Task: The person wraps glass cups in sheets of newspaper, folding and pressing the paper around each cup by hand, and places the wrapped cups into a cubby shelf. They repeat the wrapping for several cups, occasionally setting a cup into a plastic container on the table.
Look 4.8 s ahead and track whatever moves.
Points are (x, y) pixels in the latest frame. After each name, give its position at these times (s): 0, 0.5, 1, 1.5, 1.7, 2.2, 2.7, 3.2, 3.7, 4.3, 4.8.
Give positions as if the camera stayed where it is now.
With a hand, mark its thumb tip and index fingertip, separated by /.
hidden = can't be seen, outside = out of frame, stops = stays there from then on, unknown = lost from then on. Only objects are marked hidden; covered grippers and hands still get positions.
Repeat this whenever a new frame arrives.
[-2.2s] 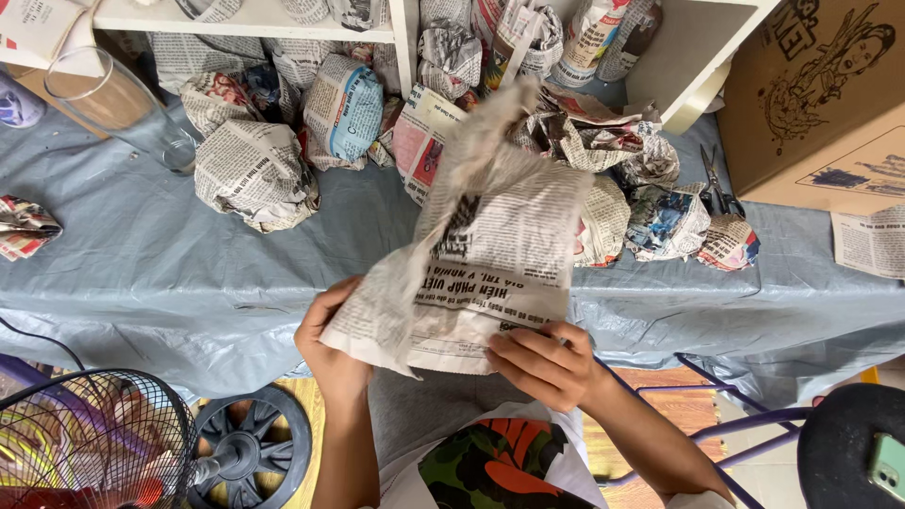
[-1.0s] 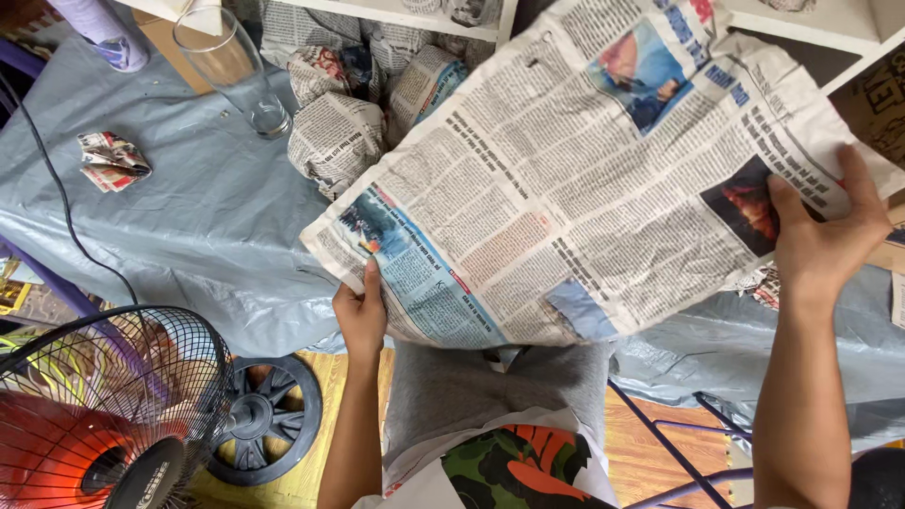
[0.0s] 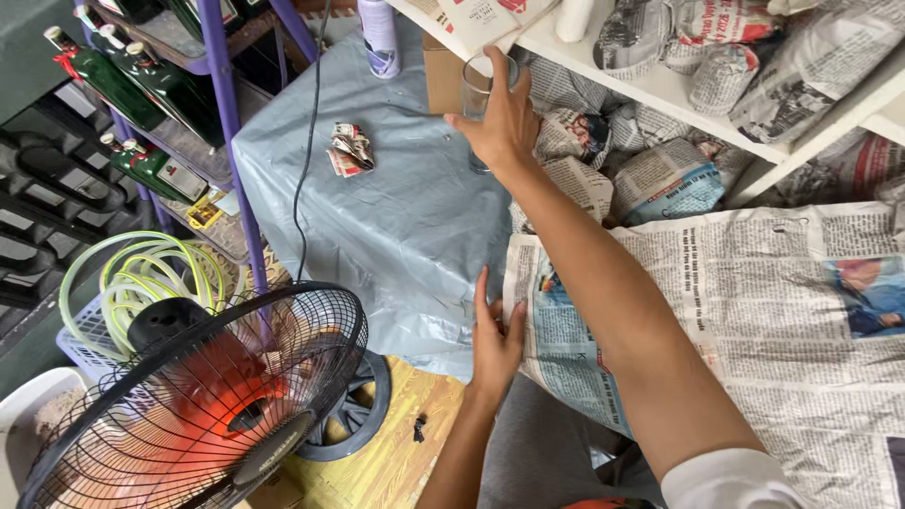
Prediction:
large newspaper sheet: (735, 311) (768, 328) (795, 347) (774, 346) (781, 354) (808, 356) (785, 355) (759, 337) (711, 304) (698, 305) (692, 308)
tall clear glass cup: (488, 110) (487, 94) (634, 367) (606, 372) (603, 368) (603, 314) hidden hidden hidden hidden hidden
left hand: (520, 308)/(481, 270) (524, 311)/(482, 275) (519, 319)/(459, 295) (532, 398)/(535, 390) (548, 391)/(561, 382) (558, 414)/(632, 413) (626, 384)/(672, 395) (615, 403)/(649, 367) (620, 425)/(633, 337) (672, 376)/(615, 340) (672, 354)/(631, 347)
right hand: (453, 123)/(491, 52) (459, 123)/(513, 79) (601, 339)/(637, 282) (580, 351)/(606, 293) (564, 358)/(593, 287) (592, 334)/(596, 285) (678, 333)/(682, 299) (647, 442)/(699, 367) (680, 427)/(684, 366) (647, 432)/(684, 357) (644, 426)/(699, 375)

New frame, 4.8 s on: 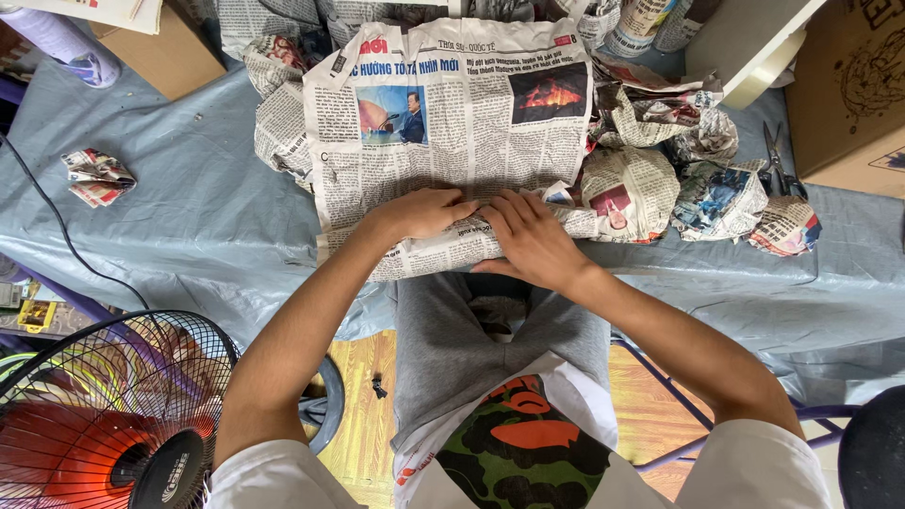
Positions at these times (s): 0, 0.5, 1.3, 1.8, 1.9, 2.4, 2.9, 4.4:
large newspaper sheet: (450, 153) (441, 162) (428, 157) (426, 185) (426, 195) (422, 195) (423, 192) (407, 260)
left hand: (478, 202)/(458, 215) (465, 199)/(439, 220) (441, 267)/(444, 206) (458, 287)/(456, 221) (451, 293)/(451, 229) (452, 269)/(457, 215) (450, 260)/(452, 225) (460, 294)/(455, 272)
right hand: (476, 271)/(493, 206) (472, 275)/(474, 218) (475, 258)/(475, 197) (488, 284)/(485, 225) (486, 289)/(484, 224) (490, 264)/(484, 214) (484, 257)/(481, 200) (469, 321)/(483, 269)

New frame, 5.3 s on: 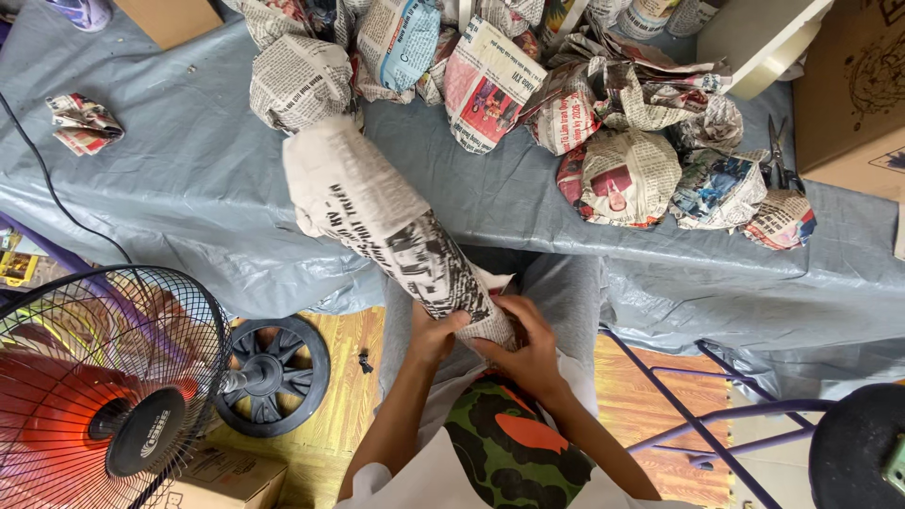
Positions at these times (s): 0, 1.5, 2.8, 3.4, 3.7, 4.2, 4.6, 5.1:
large newspaper sheet: (396, 233) (538, 272) (491, 257) (505, 294) (508, 310) (490, 328) (500, 336) (498, 312)
left hand: (468, 314)/(456, 268) (496, 326)/(470, 264) (506, 332)/(472, 271) (507, 372)/(511, 306) (496, 384)/(507, 310) (480, 394)/(508, 352) (487, 400)/(513, 335) (498, 375)/(506, 305)
right hand: (477, 343)/(495, 300) (579, 313)/(608, 290) (466, 328)/(498, 295) (485, 341)/(515, 295) (505, 368)/(520, 308) (502, 376)/(520, 332) (516, 403)/(545, 338) (469, 345)/(499, 322)

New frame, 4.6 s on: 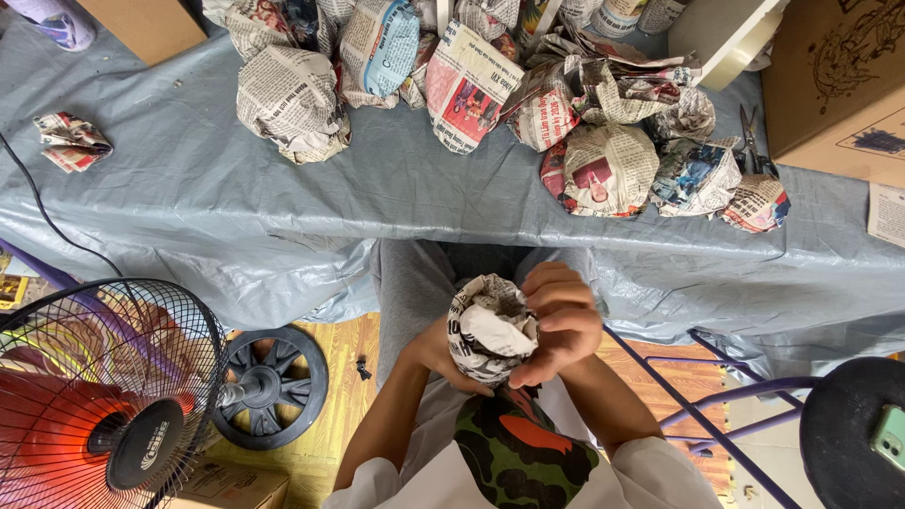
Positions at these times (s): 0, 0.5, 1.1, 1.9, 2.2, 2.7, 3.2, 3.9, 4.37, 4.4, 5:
large newspaper sheet: (492, 328) (489, 305) (482, 299) (409, 244) (401, 251) (416, 248) (456, 285) (585, 279) (634, 55) (633, 37) (644, 16)
left hand: (484, 393)/(506, 328) (494, 368)/(498, 299) (494, 344)/(480, 266) (447, 274)/(428, 240) (429, 267)/(419, 242) (452, 274)/(441, 240) (483, 324)/(471, 266) (584, 255)/(618, 284) (659, 130)/(708, 119) (666, 118)/(717, 104) (657, 9)/(700, 14)
right hand: (509, 388)/(534, 325) (462, 337)/(490, 313) (471, 354)/(493, 311) (443, 337)/(466, 224) (440, 328)/(454, 241) (457, 331)/(451, 311) (483, 295)/(468, 283) (578, 183)/(568, 172) (592, 90)/(669, 25) (597, 82)/(682, 9) (632, 57)/outside

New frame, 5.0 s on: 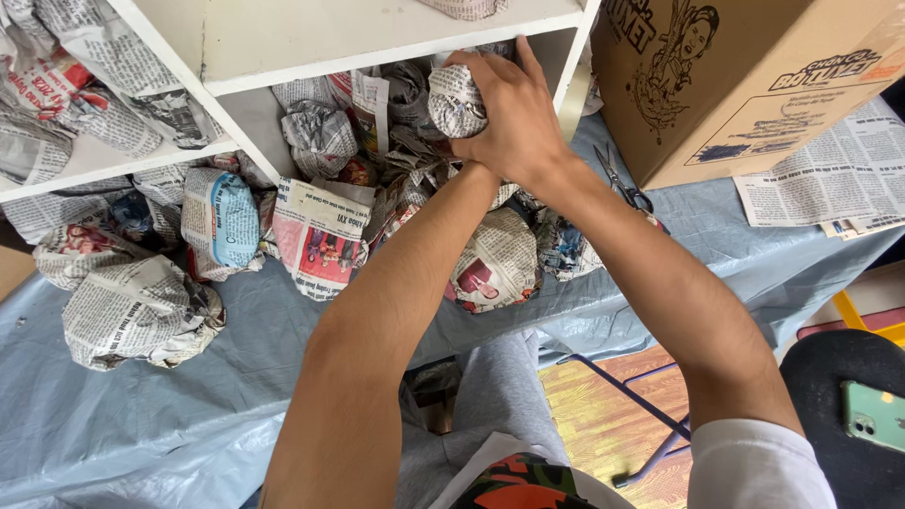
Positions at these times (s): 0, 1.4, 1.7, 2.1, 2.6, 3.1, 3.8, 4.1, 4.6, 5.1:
large newspaper sheet: (460, 102) (493, 121) (492, 124) (486, 115) (485, 101) (488, 86) stops
small cup wrapped in red-and-white newspaper: (400, 219) (400, 219) (400, 219) (400, 219) (414, 294) (422, 235) (406, 97) hidden hidden hidden
stack of folded newspaper scraps: hidden (488, 172) (489, 178) (481, 172) (440, 156) (440, 156) (440, 156) (440, 156) (440, 156) (451, 177)
left hand: (475, 86)/(516, 75) (453, 192)/(466, 187) (450, 192)/(452, 188) (444, 191)/(465, 156) (442, 335)/(435, 266) (386, 212)/(428, 202) (425, 195)/(424, 167) (436, 206)/(434, 179) (440, 218)/(435, 197) (432, 217)/(416, 178)
right hand: (459, 145)/(452, 58) (476, 80)/(502, 50) (476, 73)/(502, 51) (473, 72)/(494, 65) (485, 118)/(515, 62) (423, 283)/(400, 208) (401, 95)/(411, 62) (407, 107)/(414, 74) (403, 126)/(418, 51) (466, 198)/(444, 152)

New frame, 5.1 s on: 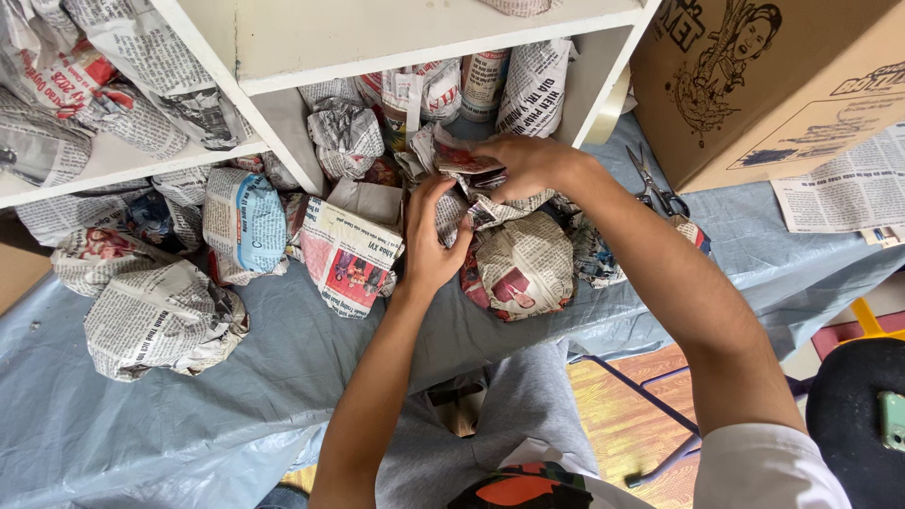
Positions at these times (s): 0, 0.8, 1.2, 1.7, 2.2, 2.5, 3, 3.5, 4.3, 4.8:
colourful folded newspaper piece: (467, 158) (527, 93) (601, 158) stops
small folded black-and-white newspaper piece: hidden (456, 145) (453, 143) (512, 144) (457, 300) (431, 334) (428, 327) (423, 346) (414, 321) (420, 338)
stack of folded newspaper scraps: (481, 177) (461, 150) stops
left hand: (463, 219)/(449, 178) (462, 221)/(453, 189) (459, 223)/(455, 196) (459, 224)/(452, 202) (431, 324)/(407, 281) (402, 351)/(373, 318) (400, 349)/(373, 323) (404, 363)/(397, 335) (388, 367)/(387, 353) (388, 374)/(390, 361)
right hand: (494, 198)/(471, 149) (553, 131)/(541, 120) (514, 144)/(507, 145) (563, 147)/(558, 129) (507, 333)/(486, 334) (492, 393)/(480, 318) (495, 331)/(498, 312) (457, 389)/(460, 387) (456, 332)/(463, 286) (435, 332)/(415, 297)

